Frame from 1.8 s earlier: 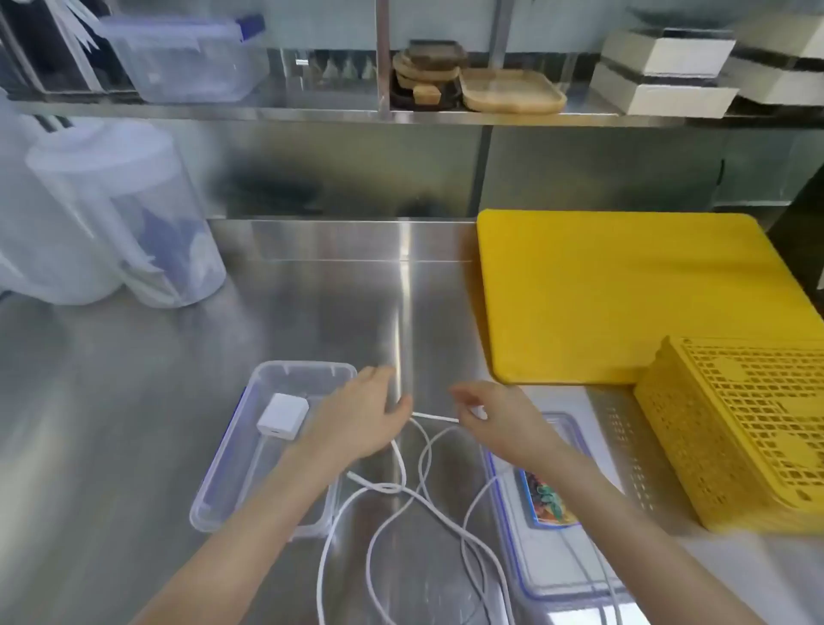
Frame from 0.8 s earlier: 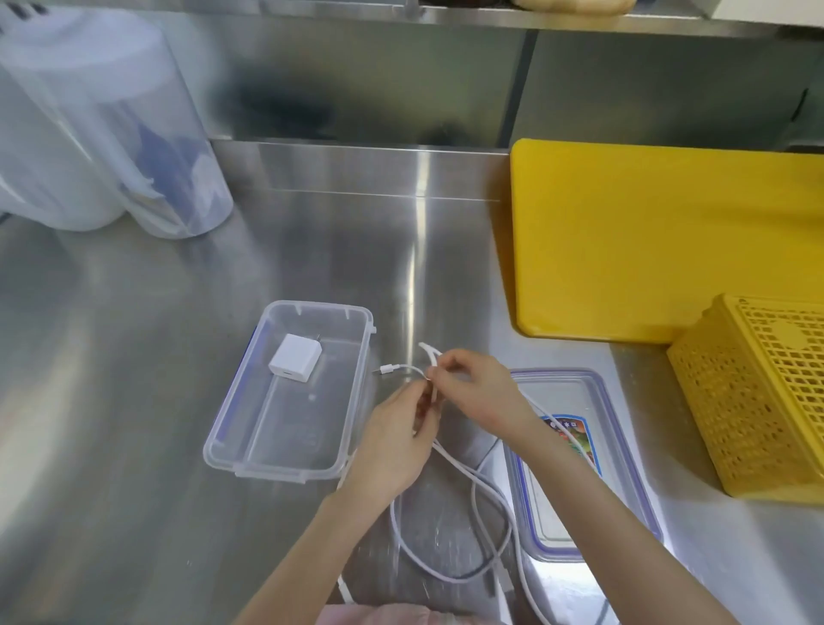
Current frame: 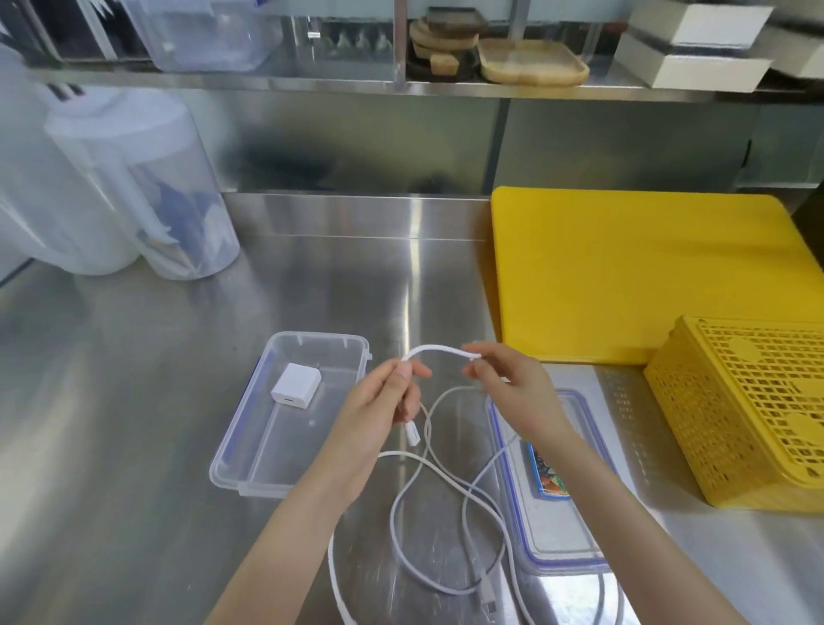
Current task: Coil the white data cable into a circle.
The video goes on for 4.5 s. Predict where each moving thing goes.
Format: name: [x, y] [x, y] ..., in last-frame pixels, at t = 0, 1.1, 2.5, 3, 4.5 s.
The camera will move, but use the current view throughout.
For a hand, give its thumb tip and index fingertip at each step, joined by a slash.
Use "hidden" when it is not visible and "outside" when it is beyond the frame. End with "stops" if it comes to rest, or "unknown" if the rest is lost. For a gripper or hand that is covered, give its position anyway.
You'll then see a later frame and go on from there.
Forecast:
white data cable: [440, 399] [403, 397] [413, 394] [417, 430] [434, 420]
left hand: [403, 363]/[433, 380] [378, 314]/[401, 299] [379, 352]/[398, 334] [426, 377]/[449, 371] [420, 376]/[427, 395]
right hand: [476, 358]/[460, 349] [443, 384]/[430, 380] [454, 407]/[434, 396] [433, 441]/[414, 437] [443, 407]/[436, 407]

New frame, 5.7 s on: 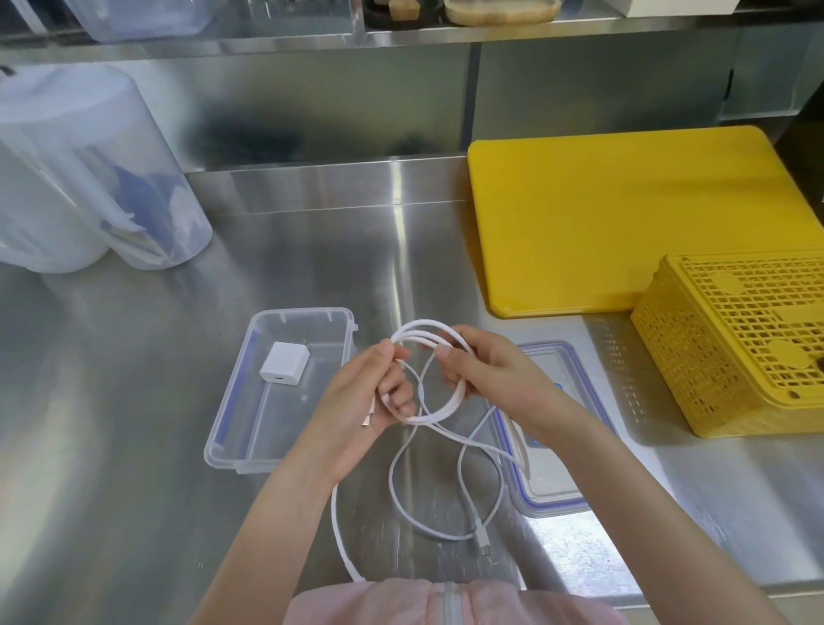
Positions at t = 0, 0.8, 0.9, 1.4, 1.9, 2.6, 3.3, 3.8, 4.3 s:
white data cable: [427, 380] [393, 367] [391, 366] [374, 382] [372, 388] [385, 391] [396, 397] [402, 384] [411, 379]
left hand: [391, 343]/[408, 359] [339, 317]/[350, 342] [338, 321]/[349, 347] [316, 341]/[329, 366] [314, 351]/[328, 374] [331, 355]/[342, 379] [344, 360]/[354, 382] [353, 346]/[361, 369] [369, 342]/[383, 366]
right hand: [436, 342]/[428, 356] [447, 351]/[446, 322] [450, 341]/[454, 303] [376, 459]/[354, 440] [376, 441]/[374, 430] [420, 406]/[430, 407] [447, 433]/[432, 438] [454, 374]/[445, 377] [413, 411]/[400, 400]

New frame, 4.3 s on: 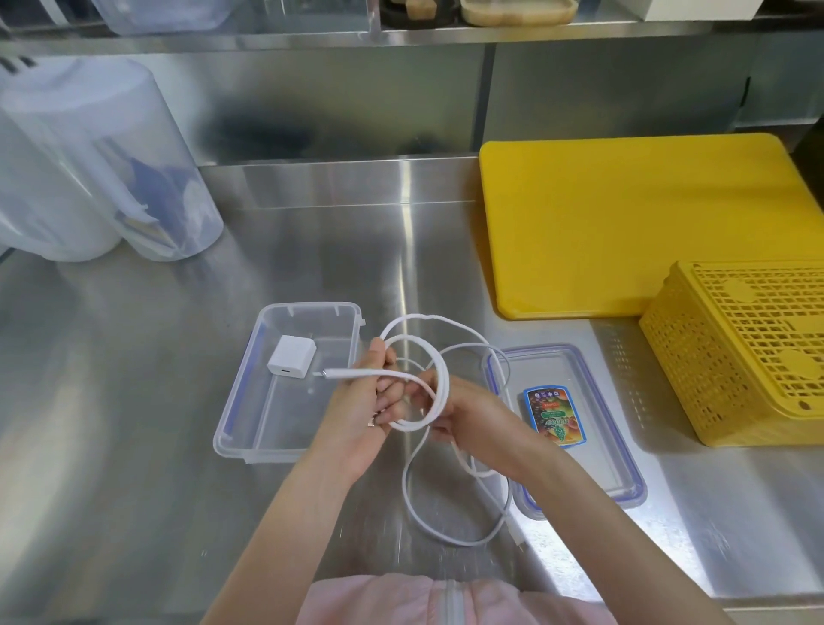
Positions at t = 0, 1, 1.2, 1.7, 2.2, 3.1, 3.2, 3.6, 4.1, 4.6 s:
white data cable: [418, 376] [410, 359] [387, 351] [388, 302] [371, 287] [364, 296] [376, 300] [397, 305] [423, 327] [434, 338]
left hand: [377, 339]/[391, 363] [356, 323]/[364, 350] [337, 306]/[348, 332] [315, 267]/[335, 285] [294, 262]/[313, 279] [296, 287]/[308, 293] [307, 284]/[319, 291] [330, 281]/[343, 288] [375, 298]/[395, 311] [394, 310]/[417, 324]
right hand: [420, 409]/[407, 397] [486, 333]/[464, 333] [441, 378]/[444, 387] [508, 331]/[510, 347] [605, 290]/[599, 299] [549, 309]/[533, 328] [510, 320]/[491, 344] [458, 351]/[443, 363] [426, 350]/[408, 350] [427, 341]/[411, 376]

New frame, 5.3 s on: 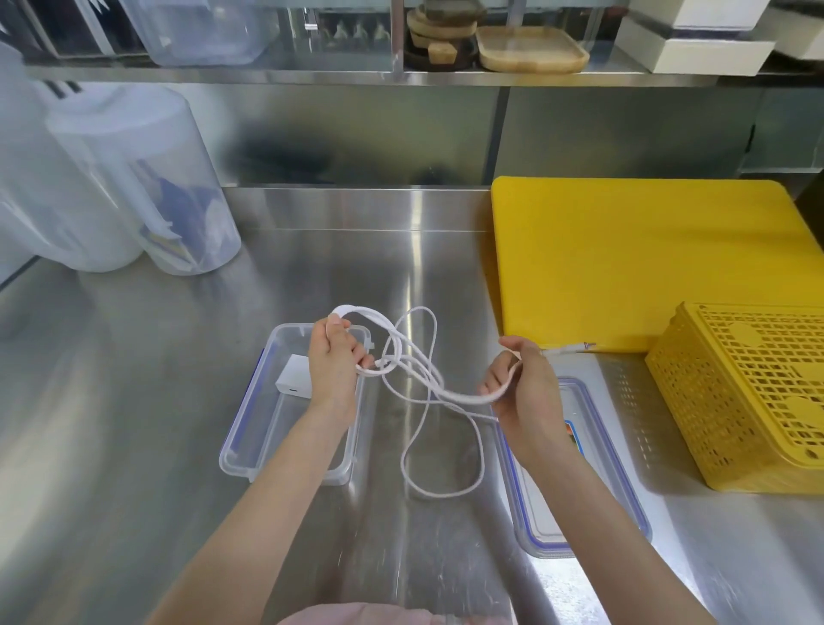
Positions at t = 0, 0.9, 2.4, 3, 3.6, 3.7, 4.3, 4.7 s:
white data cable: [393, 354] [393, 350] [424, 399] [414, 424] [427, 396] [419, 405] [423, 394] [424, 392]
left hand: [332, 319]/[350, 327] [340, 325]/[357, 334] [422, 350]/[441, 378] [435, 339]/[425, 389] [413, 354]/[428, 361] [414, 363]/[429, 369] [417, 344]/[421, 363] [425, 359]/[419, 366]
right hand: [512, 344]/[494, 343] [460, 334]/[448, 347] [456, 354]/[441, 332] [411, 370]/[404, 352] [441, 360]/[437, 334] [440, 359]/[432, 333] [440, 339]/[415, 351] [441, 364]/[425, 364]

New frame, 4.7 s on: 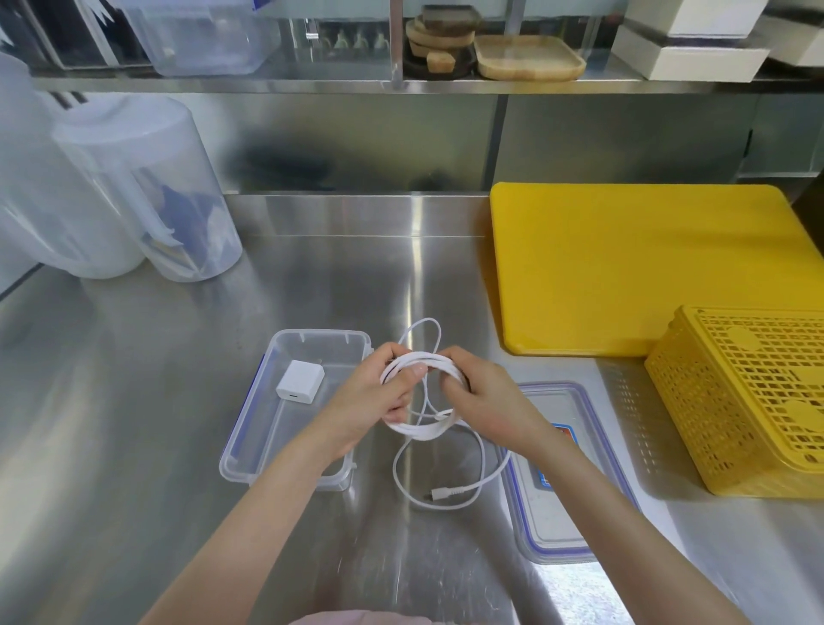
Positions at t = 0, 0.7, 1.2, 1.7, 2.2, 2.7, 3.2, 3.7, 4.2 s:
white data cable: [424, 397] [419, 393] [415, 396] [433, 402] [417, 405] [414, 375] [408, 365] [410, 358] [399, 390]
left hand: [424, 365]/[419, 371] [396, 347]/[406, 365] [392, 353]/[402, 366] [411, 366]/[417, 383] [395, 378]/[406, 390] [387, 335]/[394, 348] [373, 329]/[382, 341] [373, 335]/[389, 343] [380, 379]/[387, 376]
right hand: [440, 369]/[424, 369] [484, 354]/[475, 352] [446, 471]/[442, 461] [437, 409]/[447, 393] [500, 321]/[477, 312] [430, 386]/[460, 412] [470, 364]/[463, 380] [548, 329]/[538, 333] [509, 337]/[493, 327]

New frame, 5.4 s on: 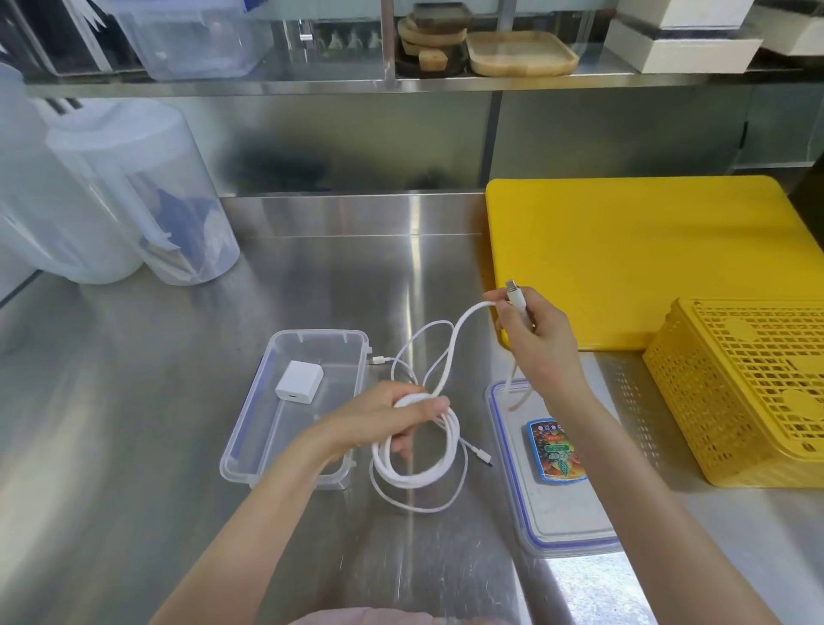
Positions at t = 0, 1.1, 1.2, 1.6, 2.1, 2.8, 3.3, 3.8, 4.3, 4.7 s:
white data cable: [418, 433] [384, 393] [387, 392] [407, 387] [431, 395] [365, 359] [373, 370] [384, 354] [426, 357] [430, 403]
left hand: [449, 404]/[435, 427] [378, 360]/[378, 372] [383, 359]/[383, 369] [405, 356]/[406, 373] [421, 359]/[434, 378] [328, 345]/[328, 358] [334, 339]/[340, 360] [341, 326]/[346, 357] [397, 356]/[419, 364] [409, 358]/[424, 379]
right hand: [504, 299]/[484, 296] [437, 402]/[407, 390] [443, 401]/[409, 394] [424, 385]/[419, 396] [438, 370]/[427, 356] [611, 316]/[578, 310] [554, 320]/[539, 304] [430, 390]/[420, 378] [431, 360]/[427, 369] [416, 399]/[435, 391]

